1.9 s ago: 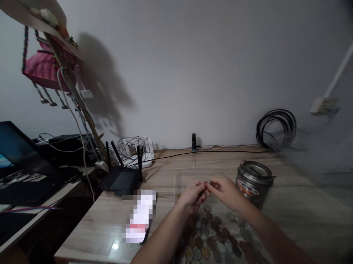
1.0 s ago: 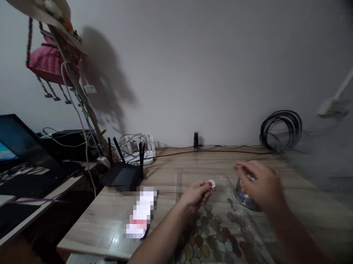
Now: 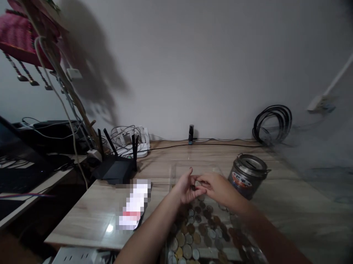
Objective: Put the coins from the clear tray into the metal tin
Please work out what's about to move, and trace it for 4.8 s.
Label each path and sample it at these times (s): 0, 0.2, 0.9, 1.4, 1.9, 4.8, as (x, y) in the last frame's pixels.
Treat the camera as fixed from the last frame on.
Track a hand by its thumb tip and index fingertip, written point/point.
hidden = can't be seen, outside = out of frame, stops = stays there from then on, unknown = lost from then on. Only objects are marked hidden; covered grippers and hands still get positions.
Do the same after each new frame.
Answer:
silver coin: (197, 183) (221, 163) hidden hidden hidden hidden
left hand: (193, 169)/(209, 178) (193, 167)/(208, 177) (182, 163)/(200, 167) (173, 156)/(181, 158) (195, 200)/(193, 194) (210, 195)/(212, 187)
right hand: (200, 185)/(196, 187) (225, 164)/(223, 166) (193, 188)/(188, 188) (252, 162)/(252, 167) (197, 202)/(199, 197) unknown

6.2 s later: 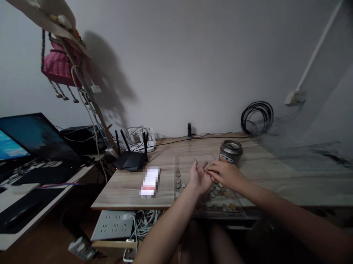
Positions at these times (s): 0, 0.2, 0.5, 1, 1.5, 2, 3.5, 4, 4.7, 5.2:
left hand: (197, 160)/(210, 162) (203, 162)/(216, 166) (207, 192)/(204, 186) (198, 195)/(200, 190) (200, 196)/(200, 190) (200, 192)/(200, 188) unknown
right hand: (209, 172)/(207, 174) (215, 162)/(214, 166) (232, 142)/(230, 143) (216, 194)/(211, 191) (213, 197)/(208, 194) (210, 200)/(207, 198) (236, 208)/(232, 211) (211, 186)/(210, 186) (230, 142)/(233, 144) (201, 158)/(200, 163)

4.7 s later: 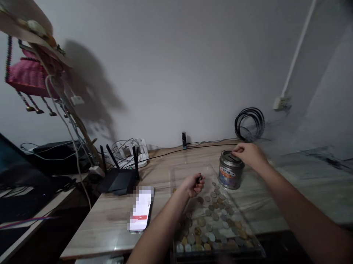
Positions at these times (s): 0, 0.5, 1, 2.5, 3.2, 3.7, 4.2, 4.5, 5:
handful of coins: (198, 181) (195, 183) (195, 183) (194, 183) (194, 182) (191, 188) hidden hidden hidden
silver coin: hidden (195, 174) (234, 153) hidden hidden hidden hidden hidden hidden
left hand: (200, 175)/(203, 178) (202, 175)/(203, 174) (198, 179)/(201, 178) (197, 175)/(201, 175) (197, 177)/(202, 174) (197, 177)/(203, 174) (193, 166)/(204, 173) (202, 181)/(206, 182) (200, 203)/(200, 201)
right hand: (230, 153)/(233, 155) (200, 175)/(199, 180) (229, 153)/(230, 155) unknown

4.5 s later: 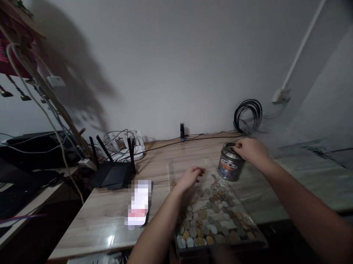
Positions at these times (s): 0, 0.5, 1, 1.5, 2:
left hand: (204, 173)/(207, 174) (200, 195)/(201, 194) (194, 198)/(197, 197) (205, 194)/(208, 188) (212, 191)/(214, 192)
right hand: (231, 147)/(236, 152) (217, 190)/(215, 188) (215, 195)/(212, 193) (222, 215)/(218, 211) (217, 191)/(218, 192)

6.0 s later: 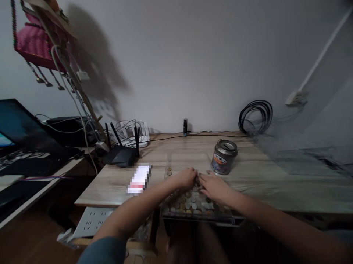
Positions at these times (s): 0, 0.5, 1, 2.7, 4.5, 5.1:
silver coin: hidden hidden hidden hidden (195, 183) (209, 160)
left hand: (194, 184)/(195, 183) (170, 171)/(178, 168) (162, 185)/(165, 180) (188, 182)/(192, 179) (193, 183)/(194, 182) (192, 184)/(195, 181)
right hand: (204, 189)/(200, 182) (179, 194)/(177, 181) (171, 209)/(170, 203) (204, 159)/(201, 161) unknown

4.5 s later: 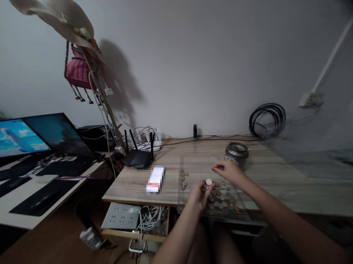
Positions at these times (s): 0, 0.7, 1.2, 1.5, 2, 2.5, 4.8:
silver coin: (208, 182) (221, 160) hidden hidden hidden hidden hidden
silver coin: hidden hidden (207, 182) (208, 181) (238, 144) hidden hidden
left hand: (207, 181)/(207, 180) (205, 183)/(208, 181) (206, 182)/(206, 177) (204, 181)/(205, 179) (207, 183)/(210, 182) (209, 182)/(211, 182) (188, 177)/(190, 176)

